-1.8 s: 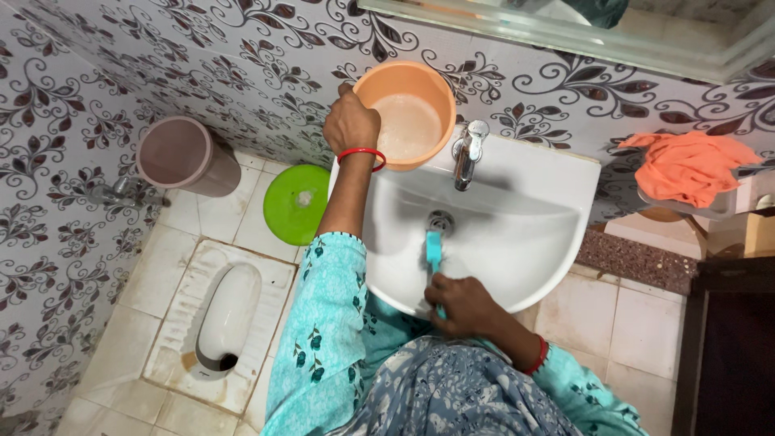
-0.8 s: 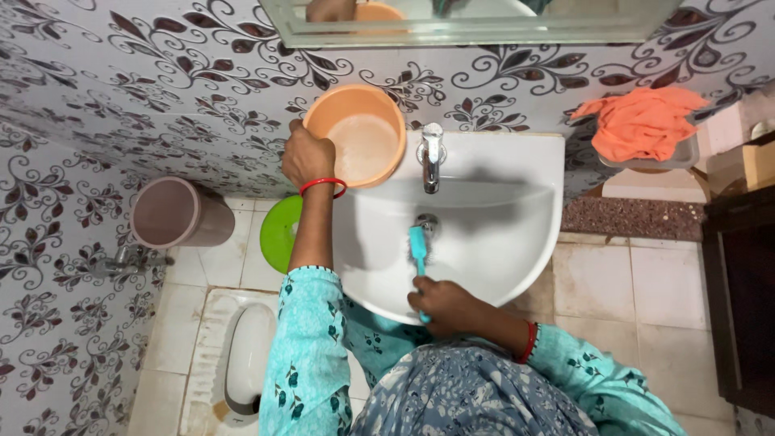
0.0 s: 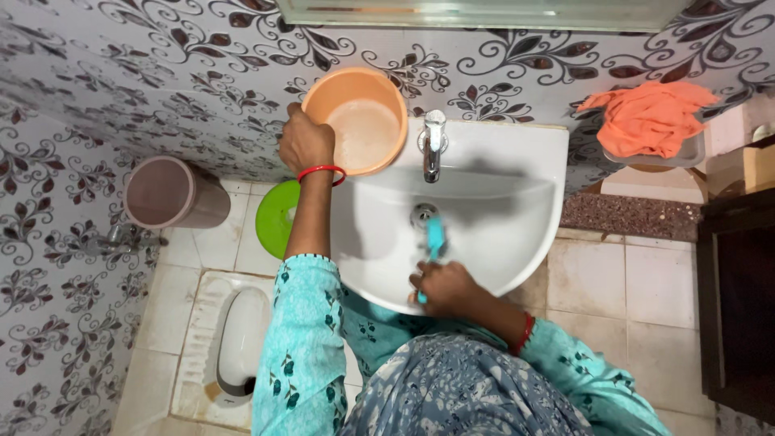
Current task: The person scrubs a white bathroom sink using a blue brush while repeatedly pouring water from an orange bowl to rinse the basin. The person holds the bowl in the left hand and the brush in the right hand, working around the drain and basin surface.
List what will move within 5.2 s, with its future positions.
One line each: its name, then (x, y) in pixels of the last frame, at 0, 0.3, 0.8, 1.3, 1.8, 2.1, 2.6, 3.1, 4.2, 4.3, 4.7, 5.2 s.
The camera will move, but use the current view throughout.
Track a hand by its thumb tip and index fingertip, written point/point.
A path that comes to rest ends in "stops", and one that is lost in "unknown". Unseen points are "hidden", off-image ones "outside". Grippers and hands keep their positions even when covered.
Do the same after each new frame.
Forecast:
turquoise scrub brush: (431, 256) (440, 273) (472, 246) (470, 260) (506, 247) (536, 228) (535, 218) (526, 246) (495, 270) (508, 254) (511, 254) (526, 232)
right hand: (417, 300)/(422, 283) (411, 320)/(419, 299) (436, 281)/(439, 274) (462, 300)/(470, 288) (523, 275)/(520, 256) (555, 252)/(557, 237) (556, 246)/(548, 229) (544, 259)/(545, 247) (513, 272)/(514, 265) (524, 252)/(527, 245) (524, 249)/(528, 242) (536, 245)/(541, 236)

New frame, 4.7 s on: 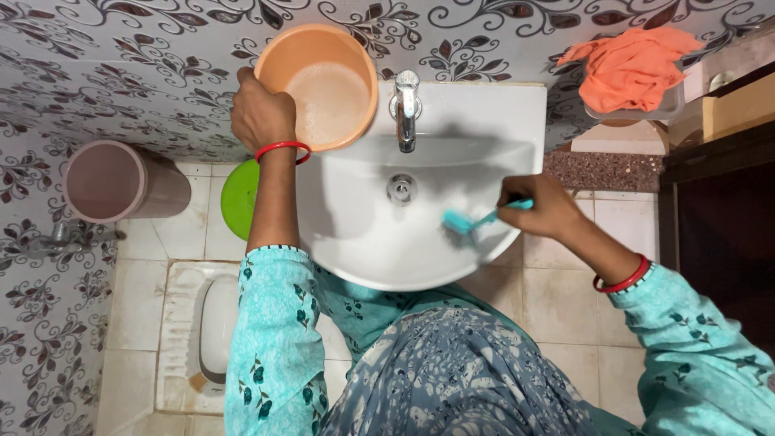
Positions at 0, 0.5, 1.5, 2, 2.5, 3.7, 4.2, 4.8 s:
turquoise scrub brush: (487, 218) (501, 194) (424, 228) (402, 226) (392, 242) (456, 234) (458, 229) (442, 244)
right hand: (500, 212)/(503, 204) (512, 207)/(516, 197) (445, 249)/(446, 238) (420, 262)/(421, 244) (419, 261)/(421, 253) (481, 235)/(481, 227) (475, 230)/(477, 224) (458, 240)/(459, 235)

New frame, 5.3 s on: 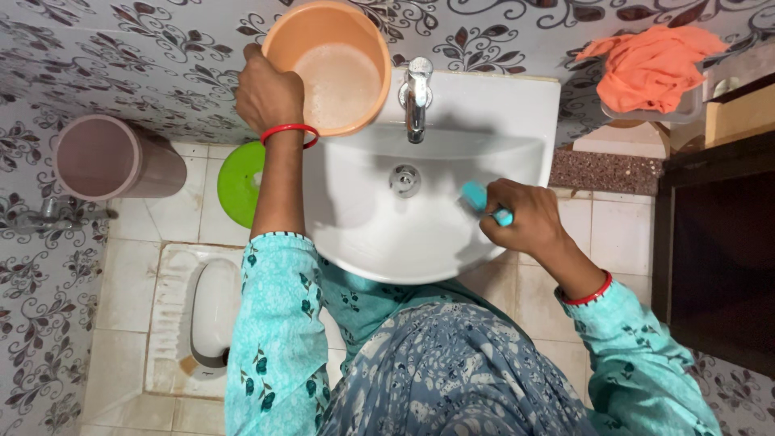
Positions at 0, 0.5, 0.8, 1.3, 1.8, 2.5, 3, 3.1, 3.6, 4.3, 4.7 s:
turquoise scrub brush: (484, 203) (449, 216) (420, 253) (416, 250) (393, 220) (381, 187) (391, 192) (386, 186) (360, 181) (361, 232) (352, 201)
right hand: (487, 217)/(491, 215) (449, 236)/(451, 223) (440, 274)/(431, 257) (451, 262)/(439, 257) (410, 250)/(395, 243) (413, 229)/(402, 232) (428, 226)/(412, 229) (422, 221)/(407, 225) (395, 218)/(379, 218) (378, 250)/(372, 240) (366, 225)/(362, 219)

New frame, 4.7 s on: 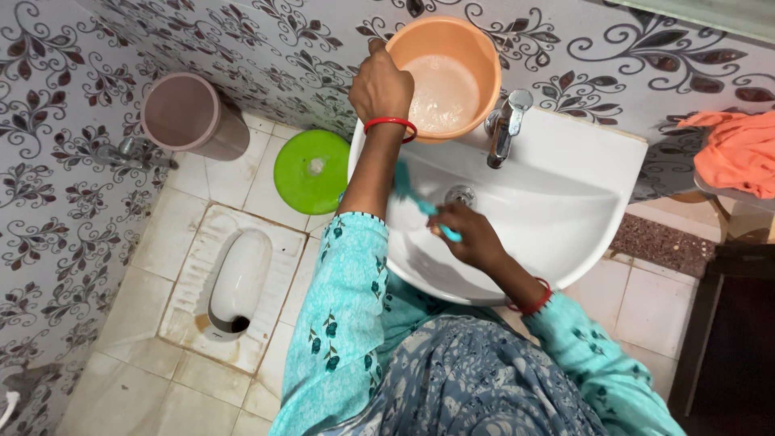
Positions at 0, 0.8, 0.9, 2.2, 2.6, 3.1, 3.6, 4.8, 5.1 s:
turquoise scrub brush: (425, 206) (463, 229) (471, 249) (510, 252) (528, 243) (535, 234) (513, 267) (490, 250) (494, 270)
right hand: (432, 232)/(430, 225) (465, 265)/(472, 261) (482, 278)/(484, 274) (474, 281)/(478, 274) (480, 272)/(484, 269) (479, 260)/(483, 257) (461, 291)/(467, 284) (497, 278)/(501, 276) (505, 292)/(505, 286)

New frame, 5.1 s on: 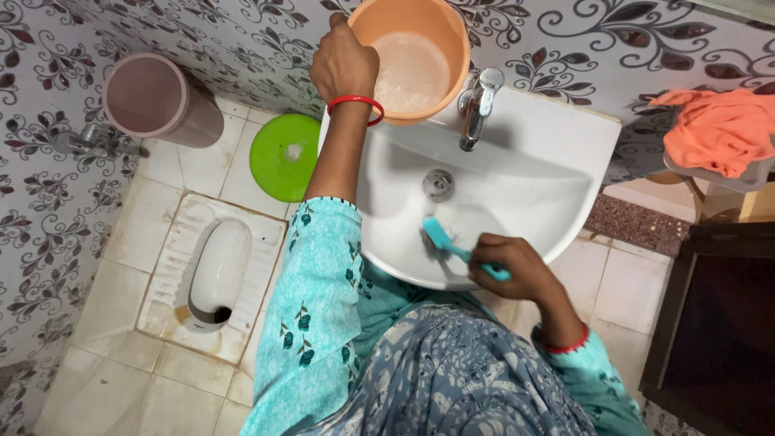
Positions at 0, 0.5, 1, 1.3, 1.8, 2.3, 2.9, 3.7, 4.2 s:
turquoise scrub brush: (464, 252) (427, 221) (473, 247) (441, 230) (494, 245) (526, 232) (512, 221) (485, 225) (456, 240)
right hand: (475, 273)/(475, 268) (438, 259)/(438, 244) (505, 250)/(490, 247) (466, 231)/(459, 226) (520, 241)/(512, 238) (539, 248)/(533, 238) (514, 246)/(512, 236) (481, 253)/(482, 242) (460, 268)/(459, 257)

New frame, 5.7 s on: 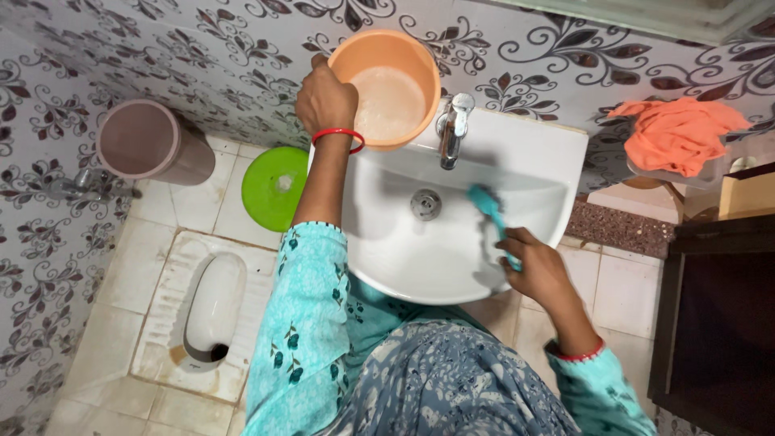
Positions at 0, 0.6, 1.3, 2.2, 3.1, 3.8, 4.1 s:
turquoise scrub brush: (498, 224) (432, 250) (411, 239) (406, 250) (425, 242) (416, 242) (415, 226)
right hand: (501, 260)/(496, 245) (432, 280)/(435, 266) (413, 271)/(409, 256) (416, 293)/(404, 280) (430, 282)/(420, 274) (416, 276)/(412, 263) (414, 253)/(415, 244)

